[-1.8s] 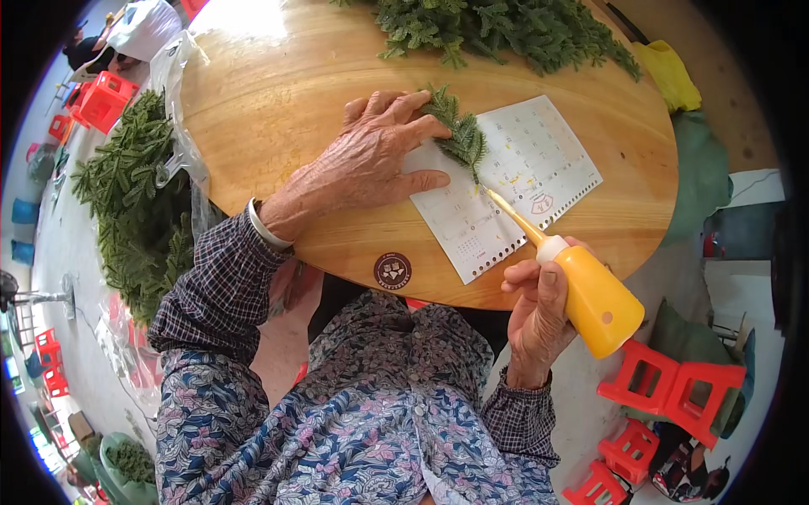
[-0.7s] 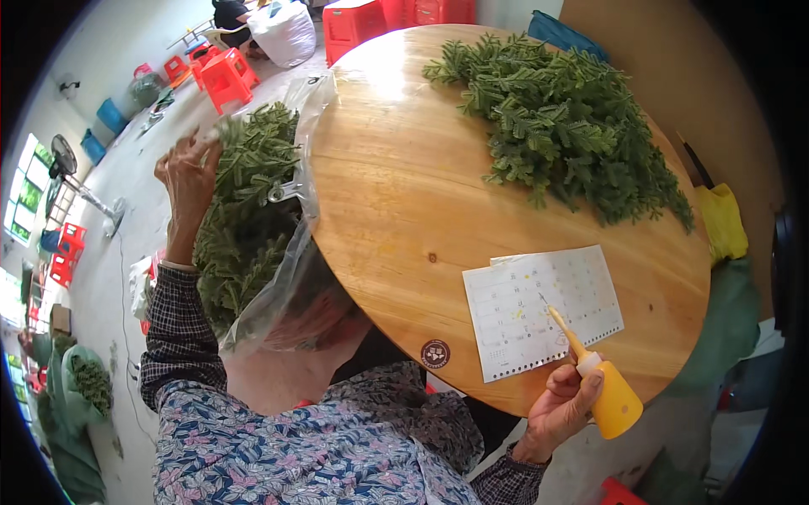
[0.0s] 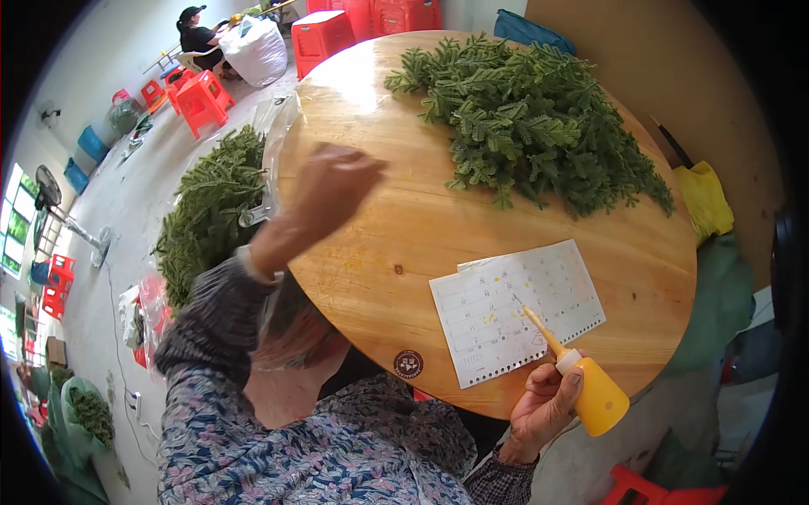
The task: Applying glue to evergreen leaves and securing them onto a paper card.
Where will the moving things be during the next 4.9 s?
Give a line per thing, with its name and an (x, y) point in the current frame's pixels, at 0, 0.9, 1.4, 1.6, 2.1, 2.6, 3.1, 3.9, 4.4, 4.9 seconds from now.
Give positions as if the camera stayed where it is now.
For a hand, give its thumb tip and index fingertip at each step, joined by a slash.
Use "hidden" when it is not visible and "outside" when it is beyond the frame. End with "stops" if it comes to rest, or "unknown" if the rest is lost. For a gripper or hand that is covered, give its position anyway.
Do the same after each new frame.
yellow glue squeeze bottle: (592, 390) (595, 399) (601, 394) (599, 392) (592, 390) (597, 394) (619, 374) (614, 343) (624, 386) (615, 399)
green evergreen sprig: hidden (462, 216) (469, 250) (483, 240) (495, 205) (507, 238) (524, 290) (514, 291) (525, 308) (515, 307)
green evergreen sprig: hidden (463, 215) (469, 240) (483, 232) (502, 206) (517, 238) (528, 289) (518, 219) (503, 221) (503, 221)
left hand: (381, 181)/(386, 168) (472, 249)/(483, 238) (434, 207)/(466, 192) (441, 208)/(461, 194) (455, 209)/(464, 203) (472, 225)/(483, 222) (494, 272)/(512, 251) (489, 226)/(502, 196) (486, 296)/(502, 287) (483, 322)/(506, 298)
right hand: (580, 371)/(580, 350) (590, 377)/(588, 355) (597, 372)/(594, 350) (593, 374)/(592, 349) (591, 375)/(583, 345) (601, 380)/(590, 348) (633, 370)/(607, 321) (634, 325)/(596, 291) (643, 382)/(612, 340) (629, 395)/(605, 350)

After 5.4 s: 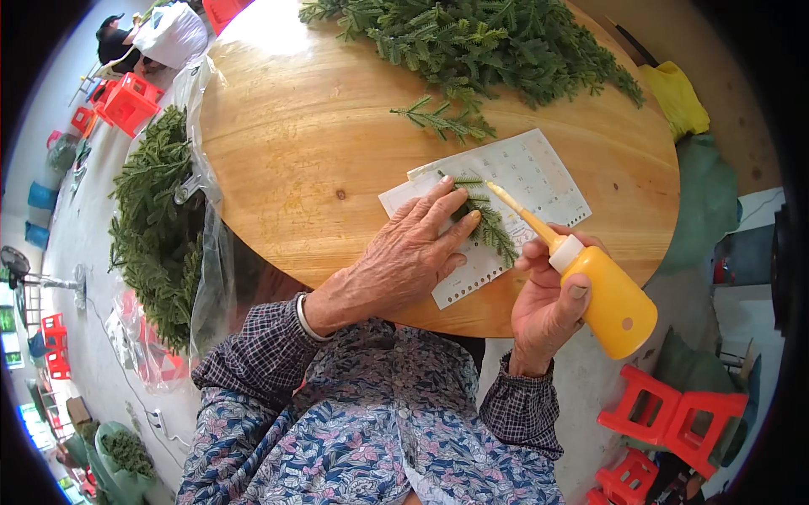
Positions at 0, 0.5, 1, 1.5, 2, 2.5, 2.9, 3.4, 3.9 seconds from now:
yellow glue squeeze bottle: (605, 297) (611, 297) (610, 302) (609, 307) (608, 309) (609, 312) (608, 313) (604, 316) (594, 297)
green evergreen sprig: (487, 222) (483, 221) (480, 212) (477, 214) (480, 238) (488, 233) (485, 238) (493, 237) (498, 234)
left hand: (457, 259)/(475, 219) (451, 244)/(472, 205) (453, 198)/(459, 181) (458, 256)/(443, 244) (461, 236)/(463, 215) (485, 269)/(489, 248) (468, 253)/(482, 223) (472, 259)/(484, 222) (480, 260)/(488, 222)
right hand: (587, 278)/(584, 230) (606, 278)/(590, 237) (615, 285)/(592, 247) (616, 293)/(591, 252) (612, 289)/(591, 252) (612, 295)/(590, 256) (610, 294)/(590, 256) (572, 278)/(588, 254) (548, 257)/(569, 237)

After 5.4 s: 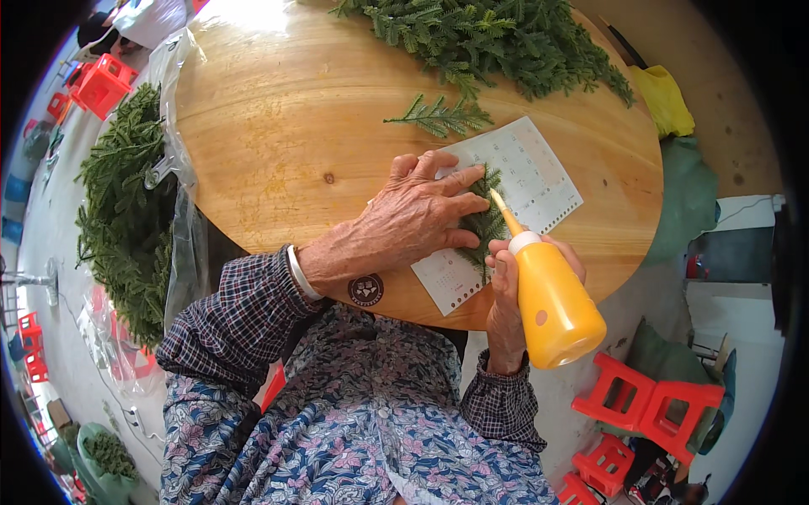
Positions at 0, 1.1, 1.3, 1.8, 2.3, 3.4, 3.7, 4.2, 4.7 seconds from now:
yellow glue squeeze bottle: (554, 300) (552, 315) (552, 318) (555, 326) (555, 339) (548, 364) (548, 370) (547, 381) (542, 390)
right hand: (489, 255)/(540, 236) (495, 271)/(544, 255) (498, 272)/(545, 258) (497, 281)/(545, 264) (494, 291)/(544, 273) (505, 322)/(547, 299) (504, 330)/(548, 304) (489, 343)/(542, 320) (492, 352)/(539, 330)

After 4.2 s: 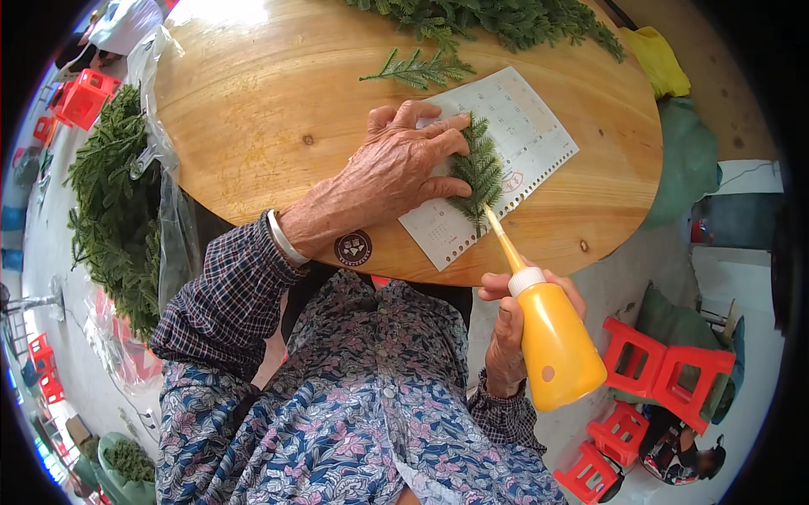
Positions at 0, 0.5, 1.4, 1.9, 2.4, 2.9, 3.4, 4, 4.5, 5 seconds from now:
yellow glue squeeze bottle: (556, 340) (552, 351) (544, 370) (543, 378) (580, 337) (603, 241) (570, 266) (585, 290) (595, 293) (564, 156)
green evergreen sprig: (479, 172) (478, 172) (474, 167) (474, 168) (463, 146) (275, 42) hidden hidden hidden hidden
green evergreen sprig: (420, 69) (420, 69) (420, 69) (420, 69) (420, 69) (420, 69) (420, 69) (413, 58) (413, 105) (442, 109)
left hand: (461, 196)/(458, 157) (459, 195)/(456, 156) (458, 191)/(452, 151) (457, 192)/(453, 152) (447, 164)/(450, 143) (263, 60)/(248, 66) (287, 130)/(288, 105) (400, 97)/(368, 109) (415, 125)/(404, 100) (428, 133)/(422, 103)
right hand: (491, 301)/(546, 275) (495, 311)/(543, 285) (499, 334)/(541, 304) (500, 346)/(538, 314) (571, 315)/(568, 276) (597, 220)/(582, 198) (577, 261)/(565, 241) (583, 268)/(579, 241) (586, 271)/(585, 233) (504, 121)/(509, 109)

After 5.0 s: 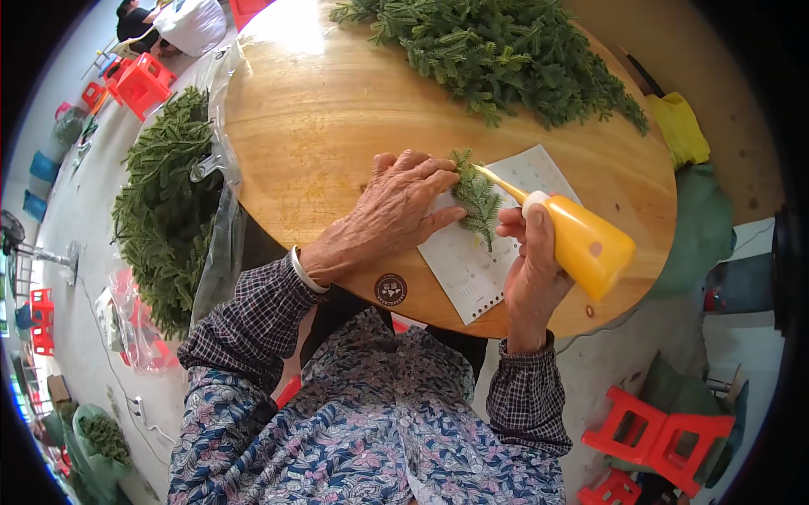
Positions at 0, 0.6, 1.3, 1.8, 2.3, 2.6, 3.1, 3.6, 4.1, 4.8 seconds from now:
yellow glue squeeze bottle: (583, 242) (584, 232) (588, 236) (593, 244) (596, 257) (595, 263) (589, 277) (583, 295) (581, 307) (584, 330)
left hand: (457, 215)/(455, 184) (464, 221)/(463, 188) (466, 216)/(464, 183) (465, 214)/(464, 181) (463, 214)/(463, 180) (460, 213)/(458, 179) (462, 207)/(458, 177) (459, 209)/(458, 187) (454, 208)/(453, 186) (444, 206)/(445, 180)
right hand: (530, 208)/(535, 195) (534, 202)/(536, 194) (537, 205)/(537, 200) (538, 215)/(539, 206) (544, 226)/(546, 215) (545, 233)/(548, 219) (540, 243)/(548, 227) (531, 259)/(547, 239) (519, 276)/(550, 255) (525, 298)/(558, 274)

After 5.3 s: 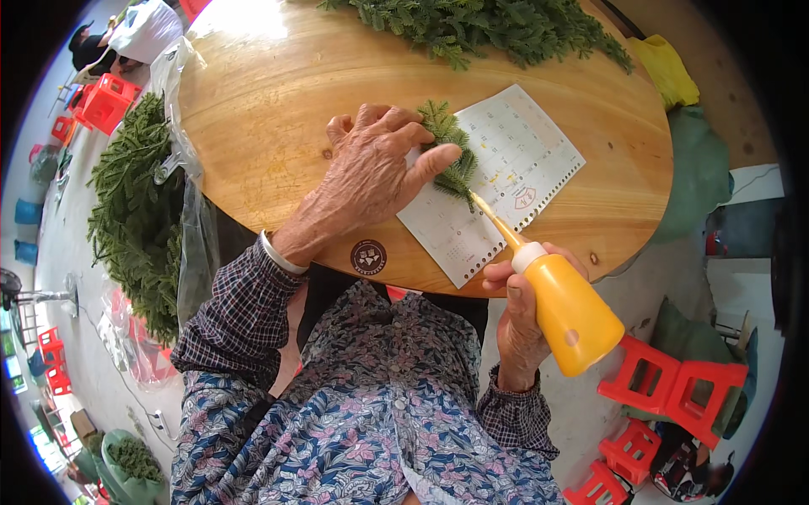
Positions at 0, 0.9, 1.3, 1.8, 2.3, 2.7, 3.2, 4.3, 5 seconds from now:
yellow glue squeeze bottle: (569, 309) (565, 255) (573, 267) (576, 286) (574, 296) (574, 302) (580, 298) (578, 311) (578, 323)
right hand: (511, 274)/(544, 246) (494, 222)/(535, 197) (501, 238)/(541, 211) (516, 251)/(550, 224) (503, 267)/(548, 235) (506, 271)/(549, 240) (515, 263)/(553, 236) (504, 277)/(546, 250) (511, 285)/(552, 256)

